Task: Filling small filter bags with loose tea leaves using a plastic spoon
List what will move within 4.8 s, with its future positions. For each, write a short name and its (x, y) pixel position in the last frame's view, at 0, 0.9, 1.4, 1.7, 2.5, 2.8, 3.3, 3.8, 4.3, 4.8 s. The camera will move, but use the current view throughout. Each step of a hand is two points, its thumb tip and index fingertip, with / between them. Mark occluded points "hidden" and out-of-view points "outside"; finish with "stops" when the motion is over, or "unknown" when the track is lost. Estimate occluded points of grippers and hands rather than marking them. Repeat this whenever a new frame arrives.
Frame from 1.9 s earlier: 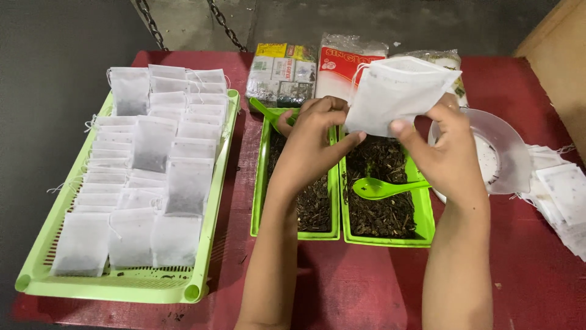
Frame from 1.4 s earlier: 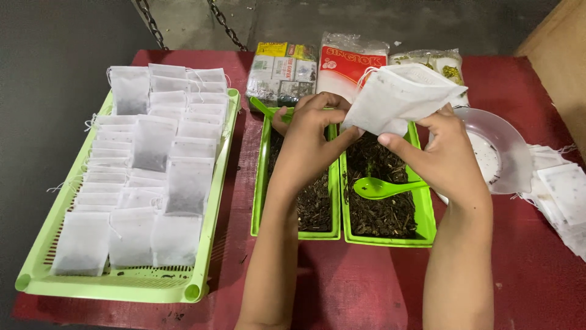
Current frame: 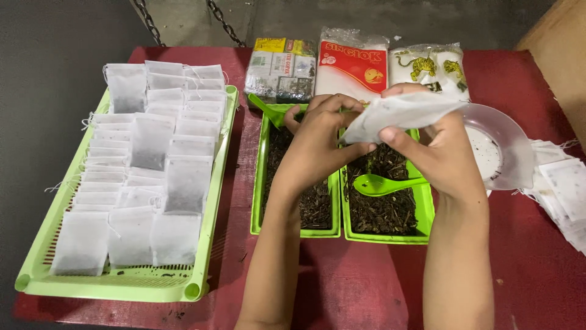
white drawstring filter bag: (396, 116) (390, 114) (385, 107) (383, 115) (384, 109) (385, 113) (396, 99) (391, 100) (398, 95) (386, 112)
left hand: (376, 149)/(367, 136) (365, 129)/(365, 126) (361, 127)/(357, 124) (367, 138)/(356, 129) (373, 142)/(364, 129) (375, 141)/(363, 141) (382, 138)/(372, 128) (371, 125)/(369, 124) (363, 114)/(361, 124) (367, 136)/(353, 143)
right hand: (382, 130)/(386, 100) (382, 125)/(398, 93) (376, 121)/(370, 112) (384, 121)/(385, 98) (376, 126)/(376, 110) (377, 125)/(385, 93) (383, 123)/(383, 110) (380, 124)/(378, 113) (387, 120)/(384, 108) (390, 119)/(393, 104)

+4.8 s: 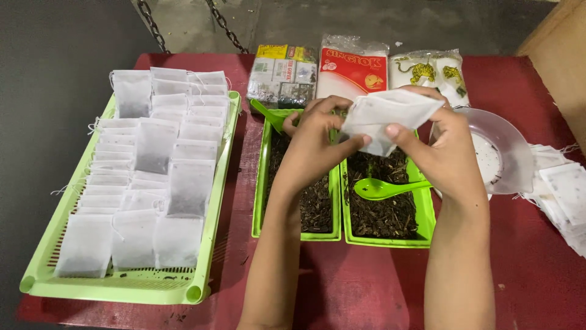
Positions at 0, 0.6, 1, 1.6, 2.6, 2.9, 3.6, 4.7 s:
white drawstring filter bag: (385, 117) (380, 134) (382, 143) (380, 141) (374, 141) (373, 140) (374, 139) (377, 136)
left hand: (366, 140)/(353, 147) (370, 132)/(362, 133) (375, 129)/(375, 127) (369, 126)/(365, 118) (374, 125)/(361, 112) (368, 119)/(362, 116) (370, 125)/(364, 118) (382, 166)/(381, 143)
right hand: (389, 124)/(392, 109) (389, 124)/(386, 121) (379, 133)/(387, 125) (391, 126)/(390, 118) (388, 126)/(391, 120) (388, 128)/(395, 121) (394, 122)/(398, 117) (398, 128)/(397, 120)

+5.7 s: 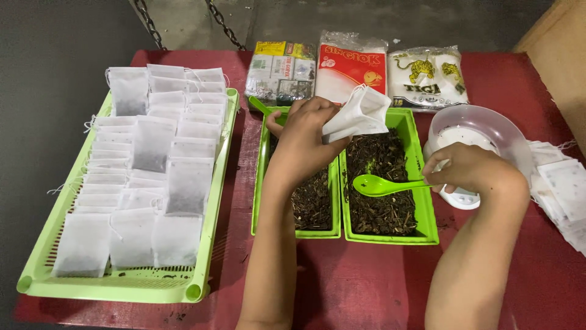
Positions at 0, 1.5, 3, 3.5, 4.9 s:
white drawstring filter bag: (361, 115) (361, 112) (342, 126) (360, 139) (343, 107)
green plastic spoon: (384, 186) (370, 172) (413, 152) (420, 122) (394, 164)
left hand: (350, 139)/(346, 116) (351, 138)/(344, 122) (320, 146)/(318, 138) (344, 161)/(332, 160) (349, 127)/(335, 118)
right hand: (432, 179)/(426, 184) (378, 159)/(370, 159) (449, 133)/(447, 125) (464, 110)/(460, 107) (412, 149)/(413, 149)

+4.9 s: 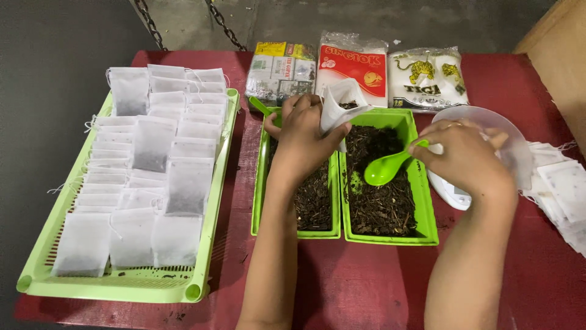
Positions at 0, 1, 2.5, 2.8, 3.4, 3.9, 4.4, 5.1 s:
white drawstring filter bag: (342, 107) (354, 113) (374, 104) (386, 91) (392, 97) (390, 100) (388, 99) (393, 114)
green plastic spoon: (394, 164) (378, 188) stops
left hand: (349, 128)/(334, 118) (357, 133)/(349, 120) (366, 144)/(348, 142) (356, 126)/(348, 120) (360, 129)/(355, 124) (372, 134)/(358, 137) (373, 142)/(364, 128) (373, 160)/(365, 140)
right hand: (412, 150)/(412, 149) (375, 134)/(384, 116) (374, 144)/(374, 122) (382, 127)/(383, 113) (374, 134)/(379, 123) (371, 137)/(375, 131) (378, 130)/(380, 114) (388, 120)/(405, 85)

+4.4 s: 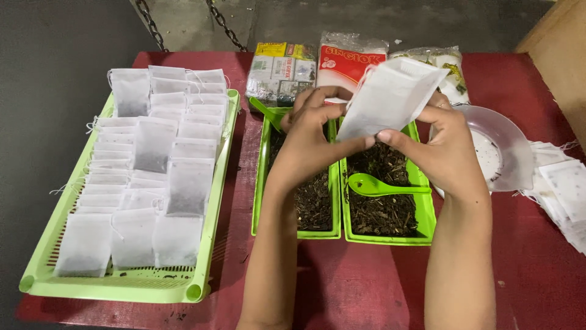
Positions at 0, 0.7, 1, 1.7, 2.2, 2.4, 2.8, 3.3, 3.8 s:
white drawstring filter bag: (388, 99) (393, 114) (383, 127) (382, 110) (381, 110) (381, 104) (375, 103) (370, 101) (366, 108)
left hand: (373, 141)/(364, 128) (373, 160)/(365, 140) (367, 129)/(362, 137) (373, 150)/(364, 140) (371, 155)/(354, 146) (379, 155)/(369, 131) (370, 134)/(359, 130) (368, 130)/(358, 130) (370, 123)/(367, 121)
right hand: (378, 129)/(380, 113) (388, 120)/(405, 84) (387, 121)/(381, 115) (380, 123)/(390, 91) (377, 124)/(387, 102) (382, 120)/(386, 103) (375, 124)/(379, 106) (384, 118)/(387, 117) (380, 121)/(384, 118)

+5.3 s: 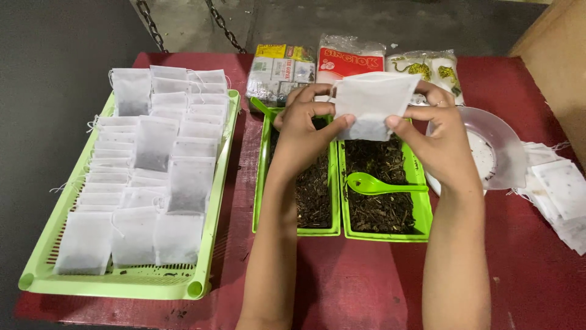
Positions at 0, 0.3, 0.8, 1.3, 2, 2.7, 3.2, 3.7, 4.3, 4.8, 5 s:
white drawstring filter bag: (374, 105) (360, 117) (366, 121) (455, 111) (492, 130) (487, 125) (481, 126) (480, 127) (494, 117) (427, 99) (354, 93)
left hand: (350, 118)/(344, 124) (341, 127)/(329, 131) (344, 133)/(335, 133) (423, 119)/(421, 119) (465, 122)/(461, 126) (458, 109)/(461, 111) (465, 110)/(453, 102) (472, 110)/(465, 103) (470, 108)/(465, 106) (398, 86)/(396, 85) (326, 79)/(330, 77)
right hand: (387, 119)/(387, 110) (380, 125)/(390, 126) (386, 131)/(394, 129) (472, 125)/(481, 123) (512, 147)/(515, 143) (534, 142)/(535, 131) (517, 131)/(522, 119) (512, 124)/(514, 115) (530, 124)/(533, 120) (456, 99)/(462, 95) (385, 85)/(390, 81)

